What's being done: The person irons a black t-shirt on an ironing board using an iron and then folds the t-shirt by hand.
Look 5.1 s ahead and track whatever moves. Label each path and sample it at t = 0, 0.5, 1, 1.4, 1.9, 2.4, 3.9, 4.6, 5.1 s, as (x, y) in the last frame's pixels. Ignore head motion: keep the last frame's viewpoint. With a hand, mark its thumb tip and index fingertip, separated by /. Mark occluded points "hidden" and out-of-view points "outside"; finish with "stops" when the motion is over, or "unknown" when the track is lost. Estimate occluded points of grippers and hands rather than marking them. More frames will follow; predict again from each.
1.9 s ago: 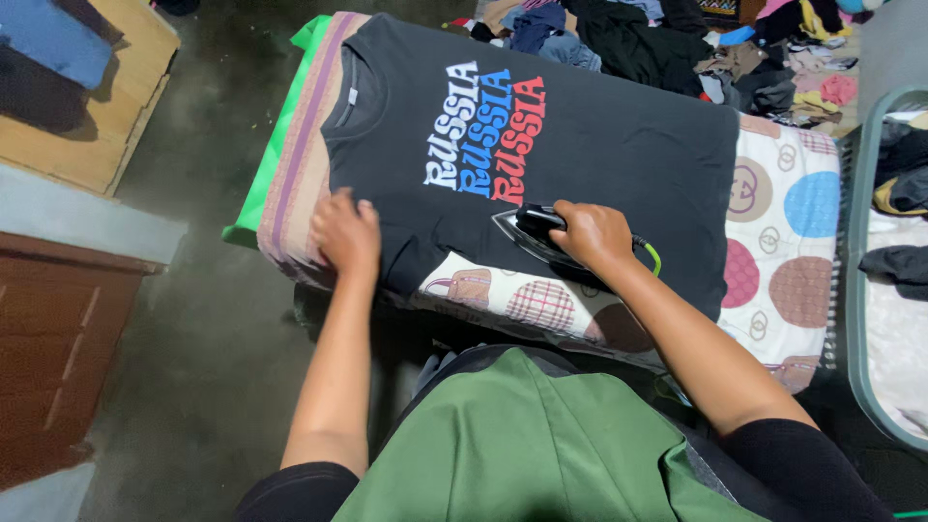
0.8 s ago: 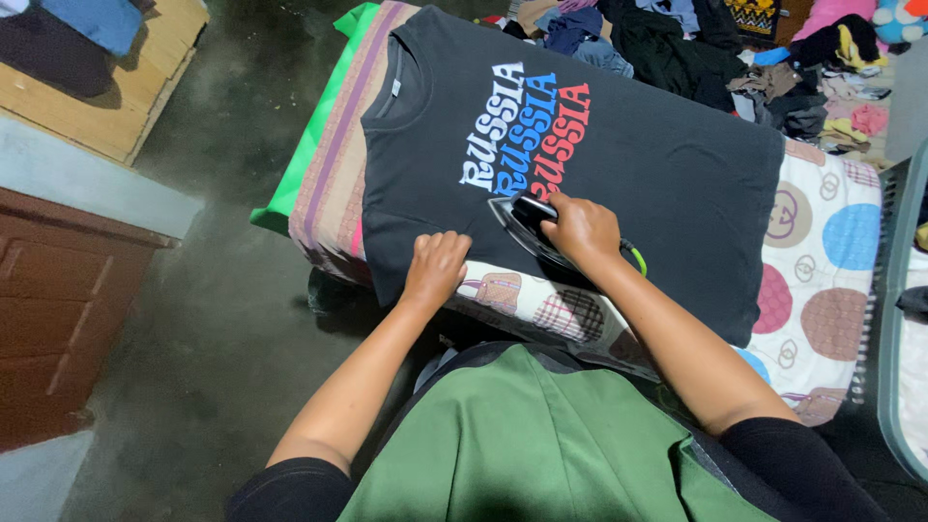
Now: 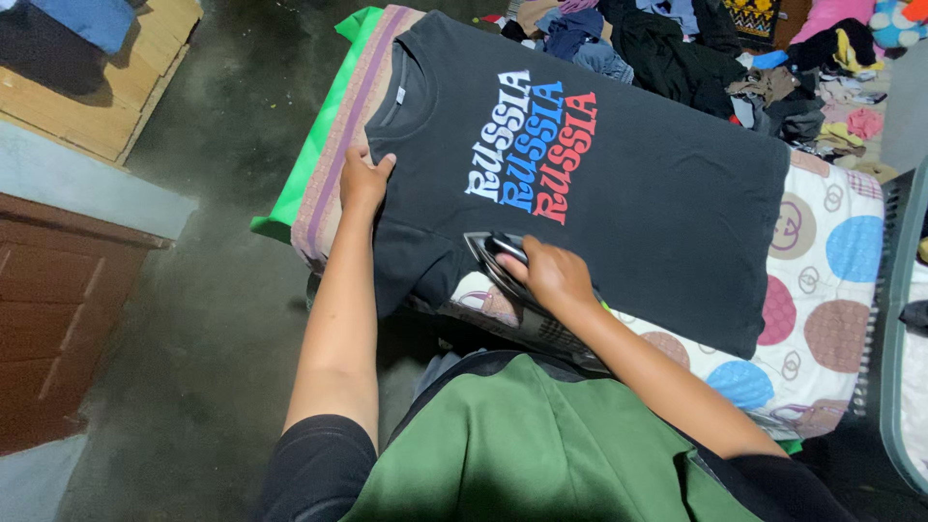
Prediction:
black clothes iron with green cord: (506, 265) (484, 252) (478, 241) (491, 256) (524, 302) (563, 256) (656, 153) (634, 219) (755, 207)
left hand: (390, 157)/(362, 153) (375, 135)/(359, 135) (378, 140)/(360, 136) (378, 140)/(359, 135) (379, 133)/(357, 128) (382, 127)/(360, 99) (566, 262)/(567, 220) (615, 264)/(618, 226) (617, 301)/(632, 272)
right hand: (499, 259)/(528, 257) (481, 247)/(509, 244) (471, 236)/(502, 237) (484, 250)/(515, 252) (521, 296)/(551, 293) (558, 252)/(576, 240) (651, 130)/(675, 143) (632, 202)/(657, 211) (780, 175)/(797, 195)

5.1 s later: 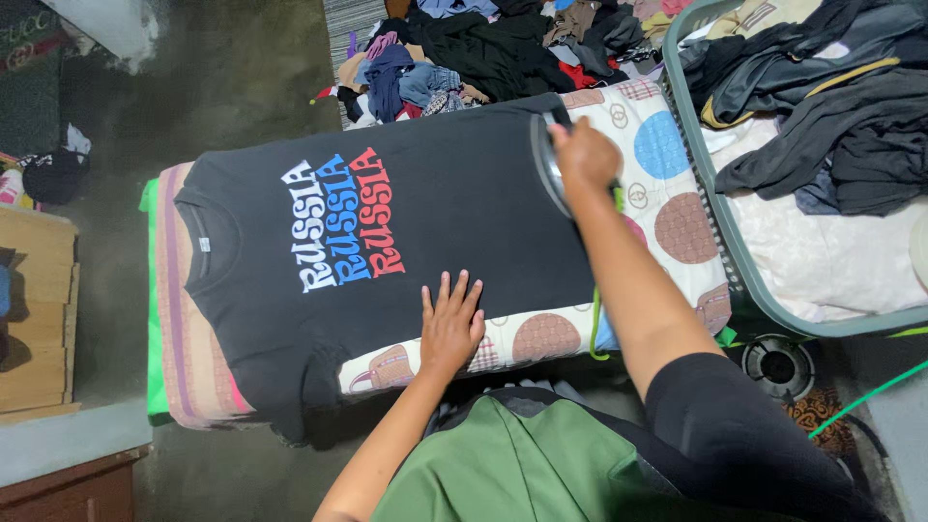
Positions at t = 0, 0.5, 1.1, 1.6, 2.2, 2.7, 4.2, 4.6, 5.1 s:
black clothes iron with green cord: (555, 162) (588, 162) (554, 237) (600, 183) (624, 187) (625, 188) (687, 186) (682, 180) (680, 182)
left hand: (480, 313)/(476, 282) (497, 315)/(494, 284) (530, 337)/(533, 312) (574, 299)/(588, 277) (604, 254)/(617, 256) (603, 263)/(616, 266) (595, 286)/(603, 279) (596, 291)/(613, 282) (595, 290)/(599, 284)
right hand: (554, 128)/(580, 134) (585, 139)/(606, 136) (536, 247)/(546, 220) (584, 166)/(611, 160) (620, 160)/(642, 168) (618, 160)/(642, 168) (681, 205)/(681, 206) (670, 219)/(693, 204) (606, 272)/(610, 280)

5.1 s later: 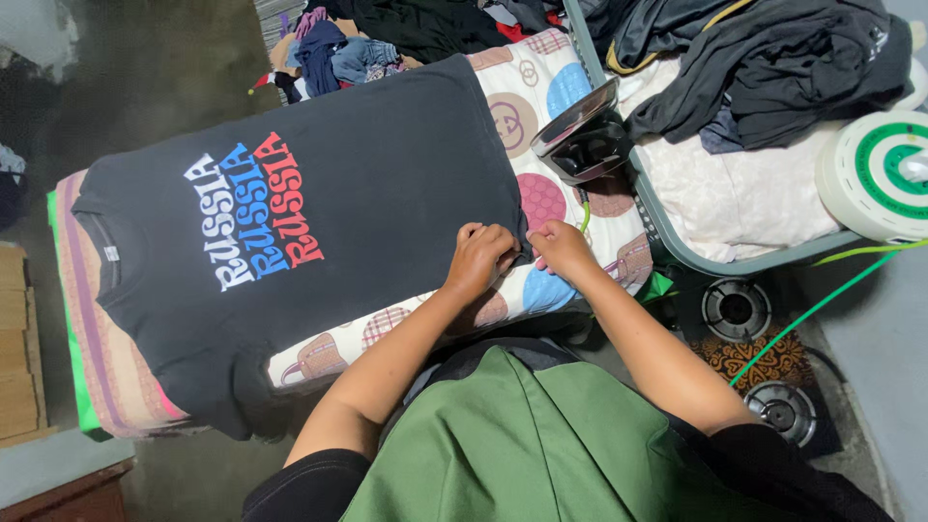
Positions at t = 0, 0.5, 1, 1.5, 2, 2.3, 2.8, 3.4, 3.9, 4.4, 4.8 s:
black clothes iron with green cord: (583, 138) (583, 138) (583, 138) (583, 138) (568, 115) (513, 204) (496, 210) (497, 209) (466, 141) (439, 86) (429, 79)
left hand: (513, 256)/(514, 249) (511, 236)/(530, 225) (510, 218)/(519, 212) (531, 251)/(521, 213) (531, 310)/(537, 285) (457, 266)/(456, 255) (415, 249)/(401, 216) (412, 251)/(400, 218) (429, 280)/(427, 242) (428, 277)/(426, 240) (425, 272)/(425, 239)
right hand: (529, 236)/(534, 244) (537, 253)/(542, 244) (540, 255)/(528, 235) (560, 247)/(559, 247) (571, 121)/(584, 120) (512, 180)/(524, 170) (493, 194)/(507, 184) (497, 188)/(511, 180) (468, 128)/(470, 114) (439, 71)/(436, 55) (426, 62)/(428, 46)

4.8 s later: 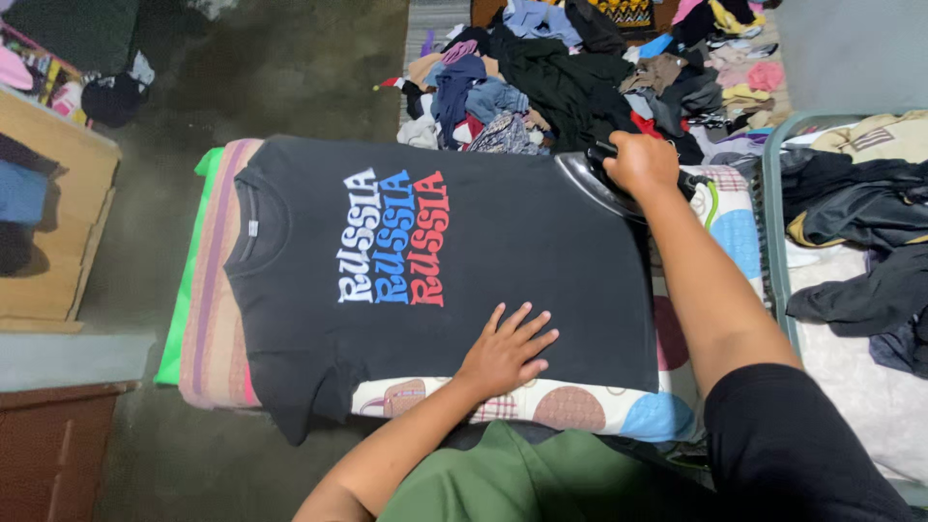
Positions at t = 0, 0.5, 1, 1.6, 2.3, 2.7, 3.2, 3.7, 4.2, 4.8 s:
black clothes iron with green cord: (602, 178) (507, 203) (491, 203) (490, 296) (588, 295) (565, 312) (636, 277) (747, 258) (733, 289) (734, 291)
left hand: (544, 366)/(553, 332) (496, 315)/(488, 279) (492, 319)/(486, 283) (415, 314)/(420, 308) (494, 328)/(492, 296) (493, 328)/(492, 297) (490, 329)/(490, 298) (490, 330)/(489, 300) (451, 324)/(454, 306) (292, 304)/(253, 291)
right hand: (608, 165)/(616, 152) (506, 199)/(514, 182) (496, 189)/(497, 180) (495, 286)/(492, 273) (601, 274)/(612, 270) (573, 295)/(584, 286) (661, 247)/(667, 243) (770, 254)/(783, 253) (733, 294)/(760, 287) (656, 318)/(675, 317)

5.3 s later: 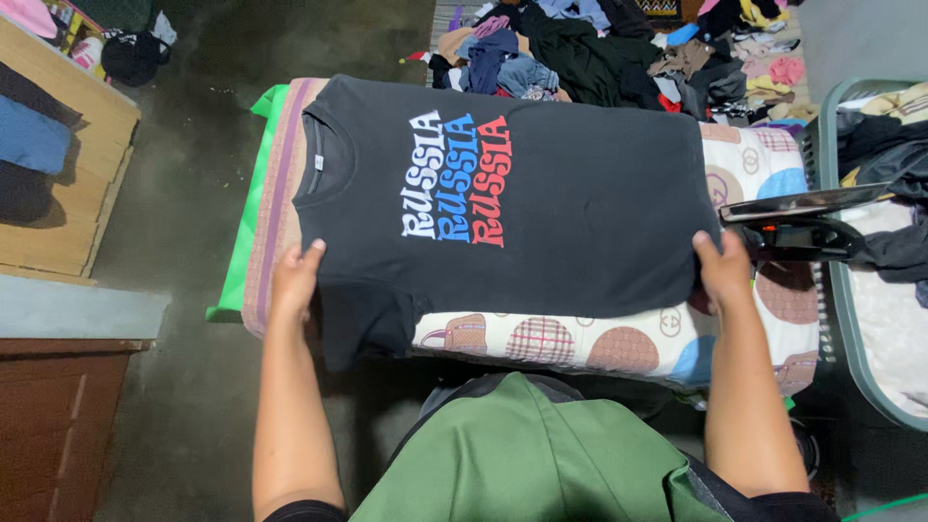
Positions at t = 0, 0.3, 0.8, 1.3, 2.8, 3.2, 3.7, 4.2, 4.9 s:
black clothes iron with green cord: (796, 225) (796, 225) (796, 225) (796, 225) (796, 225) (796, 225) (796, 225) (799, 200) (528, 219)
black t-shirt with RUSSIA print: (503, 203) (506, 200) (495, 276) (499, 276) stops
left hand: (323, 243)/(316, 248) (287, 237)/(290, 224) (299, 387)/(291, 386) (308, 244)/(285, 217) (523, 190)/(525, 163) (543, 201)/(542, 167) (556, 213)/(554, 179) (541, 254)/(535, 222) (458, 222)/(455, 191)
right hand: (694, 237)/(698, 235) (754, 217)/(757, 214) (698, 379)/(714, 377) (636, 270)/(641, 264) (562, 197)/(577, 168) (594, 190)/(616, 160) (732, 269)/(754, 261) (812, 205)/(822, 201) (530, 209)/(541, 204)

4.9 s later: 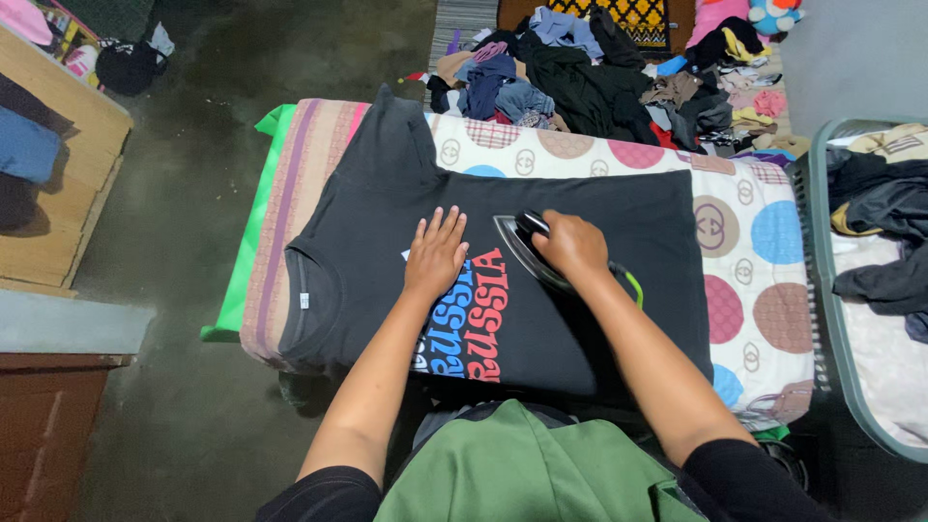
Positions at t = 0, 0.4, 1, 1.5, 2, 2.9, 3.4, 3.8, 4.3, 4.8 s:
black clothes iron with green cord: (536, 246) (488, 212) (490, 197) (552, 197) (564, 222) (632, 212) (626, 196) (622, 196) (629, 233) (670, 226)
left hand: (465, 246)/(462, 215) (439, 243)/(431, 211) (438, 239)/(429, 209) (479, 233)/(472, 202) (495, 212)/(487, 179) (544, 208)/(536, 178) (543, 207)/(535, 177) (541, 209)/(532, 178) (543, 206)/(536, 175) (578, 211)/(571, 180)
right hand: (538, 236)/(548, 231) (489, 200)/(498, 187) (492, 189)/(500, 178) (555, 187)/(565, 177) (571, 214)/(580, 202) (638, 204)/(647, 187) (629, 193)/(636, 178) (623, 187)/(629, 175) (637, 226)/(641, 216) (678, 220)/(692, 208)

